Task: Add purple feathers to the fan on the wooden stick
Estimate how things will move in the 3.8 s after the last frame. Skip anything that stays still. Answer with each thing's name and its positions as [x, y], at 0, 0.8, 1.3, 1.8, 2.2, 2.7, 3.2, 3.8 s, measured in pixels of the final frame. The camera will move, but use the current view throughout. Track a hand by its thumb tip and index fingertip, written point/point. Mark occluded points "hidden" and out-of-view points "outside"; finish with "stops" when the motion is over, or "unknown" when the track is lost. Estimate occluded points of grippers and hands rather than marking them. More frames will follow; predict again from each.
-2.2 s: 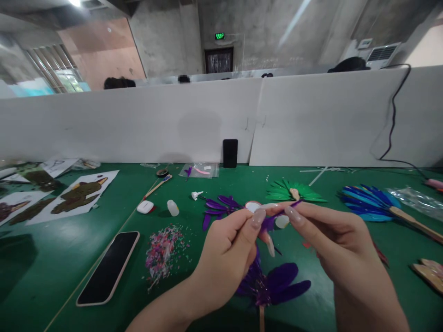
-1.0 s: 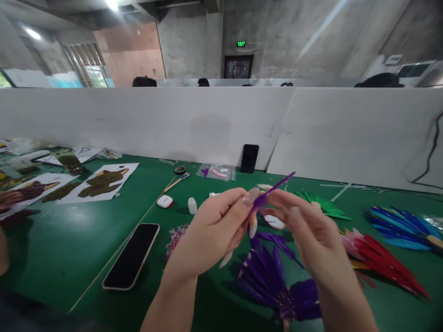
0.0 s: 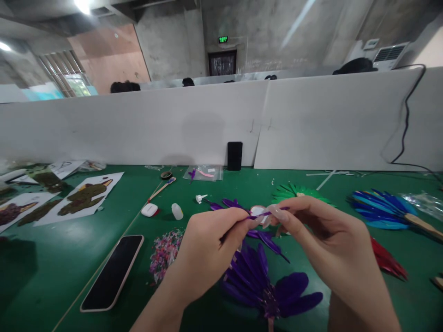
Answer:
purple feather: [253, 218] [260, 236] [266, 241] [267, 240] [261, 232] [264, 228] [268, 230] [263, 237]
left hand: [249, 219]/[251, 230] [251, 238]/[254, 245] [256, 244]/[257, 250] [253, 240]/[253, 247] [248, 234]/[251, 236] [254, 233]/[257, 231] [251, 230]/[262, 221] [255, 233]/[261, 245]
right hand: [273, 211]/[272, 214] [273, 242]/[283, 247] [290, 248]/[299, 255] [295, 259]/[293, 254] [276, 277]/[284, 274] [275, 235]/[281, 241] [273, 224]/[273, 231] [277, 231]/[279, 235]

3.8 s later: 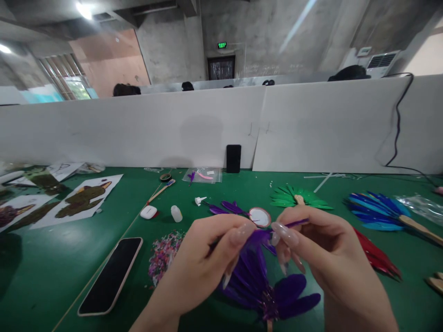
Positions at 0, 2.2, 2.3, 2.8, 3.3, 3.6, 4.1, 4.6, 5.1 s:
purple feather: [262, 237] [251, 226] [253, 226] [270, 242] [273, 245] [272, 244] [276, 252] [277, 251] [274, 245]
left hand: [254, 233]/[259, 244] [245, 222]/[245, 263] [249, 222]/[253, 259] [265, 233]/[272, 267] [262, 234]/[270, 267] [266, 234]/[265, 267] [270, 241]/[262, 281] [273, 240]/[264, 279] [263, 232]/[270, 263]
right hand: [274, 231]/[276, 234] [220, 212]/[206, 216] [274, 198]/[229, 207] [282, 232]/[277, 237] [280, 242]/[285, 238] [281, 246]/[281, 234] [288, 250]/[289, 244] [295, 244]/[286, 244] [272, 241]/[279, 236]

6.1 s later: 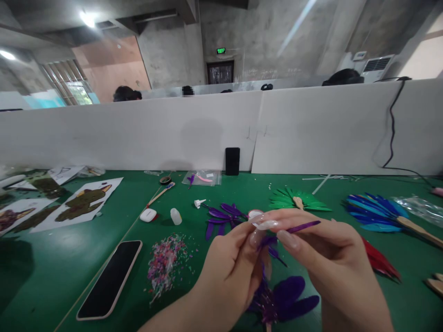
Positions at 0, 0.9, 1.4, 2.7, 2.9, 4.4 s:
purple feather: [269, 241] [273, 244] [273, 246] [278, 245] [283, 251] [271, 240]
left hand: [264, 229]/[282, 233] [263, 231]/[282, 231] [262, 238]/[280, 239] [266, 232]/[268, 260] [267, 242]/[279, 266] [261, 229]/[265, 250]
right hand: [275, 233]/[272, 233] [279, 247]/[282, 236] [277, 245]/[281, 236] [286, 232]/[280, 234] [286, 234]/[279, 234] [277, 223]/[267, 222]

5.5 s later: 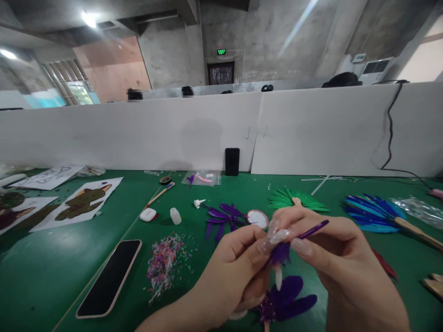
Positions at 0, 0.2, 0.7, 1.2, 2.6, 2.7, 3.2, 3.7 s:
purple feather: [280, 252] [280, 253] [280, 255] [281, 255] [281, 257] [281, 258] [276, 246] [272, 240]
left hand: [272, 237]/[266, 259] [271, 236]/[268, 260] [272, 236]/[269, 261] [274, 238]/[268, 263] [274, 238]/[268, 265] [274, 239]/[268, 265] [270, 231]/[268, 252] [263, 229]/[262, 252]
right hand: [289, 244]/[288, 241] [285, 247]/[288, 243] [286, 252]/[291, 244] [290, 248]/[289, 242] [292, 252]/[295, 244] [292, 251]/[296, 246] [279, 239]/[284, 235] [271, 227]/[284, 232]

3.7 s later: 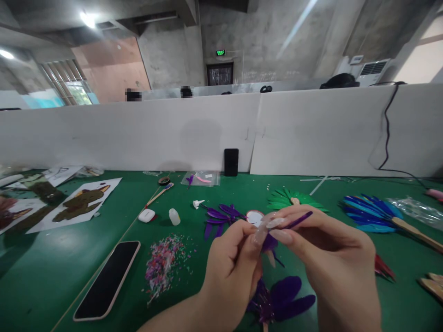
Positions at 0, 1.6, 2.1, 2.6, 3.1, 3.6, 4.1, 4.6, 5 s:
purple feather: [270, 241] [261, 236] [265, 246] [251, 242] [265, 248] [269, 246] [267, 242] [269, 247] [284, 298]
left hand: [261, 230]/[260, 253] [252, 228]/[257, 253] [255, 232]/[257, 265] [254, 225]/[255, 265] [266, 235]/[269, 271] [268, 235]/[272, 268] [263, 232]/[268, 267] [264, 234]/[270, 269] [281, 284]/[284, 324]
right hand: [269, 228]/[281, 233] [276, 227]/[270, 229] [228, 209]/[234, 234] [255, 204]/[238, 196] [274, 235]/[296, 202] [278, 227]/[294, 202] [276, 222]/[291, 195] [286, 221]/[291, 195] [297, 273]/[303, 234]

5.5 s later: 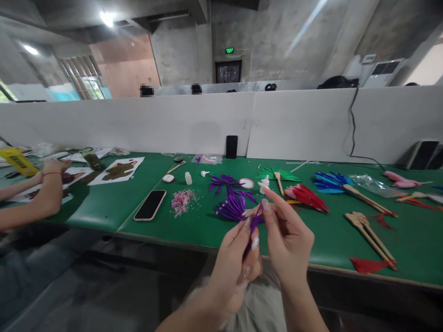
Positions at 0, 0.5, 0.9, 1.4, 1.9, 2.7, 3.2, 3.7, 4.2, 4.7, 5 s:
purple feather: [253, 225] [288, 309] [291, 306] [288, 311] [292, 308] [281, 294] [286, 297] [282, 299] stops
left hand: [254, 219]/[256, 237] [295, 305]/[290, 298] [294, 301]/[292, 292] [295, 310]/[287, 320] [299, 309]/[296, 315] [283, 293]/[277, 306] [285, 293]/[285, 318] [286, 297]/[284, 278] [285, 293]/[284, 316] [289, 303]/[285, 329] [290, 304]/[283, 325]
right hand: [262, 209]/[264, 188] [297, 293]/[300, 250] [300, 286]/[300, 249] [294, 282]/[311, 255] [299, 280]/[311, 253] [287, 281]/[283, 274] [297, 280]/[284, 280] [288, 283]/[280, 283] [292, 281]/[280, 281] [294, 281]/[281, 282] [290, 281]/[282, 285]

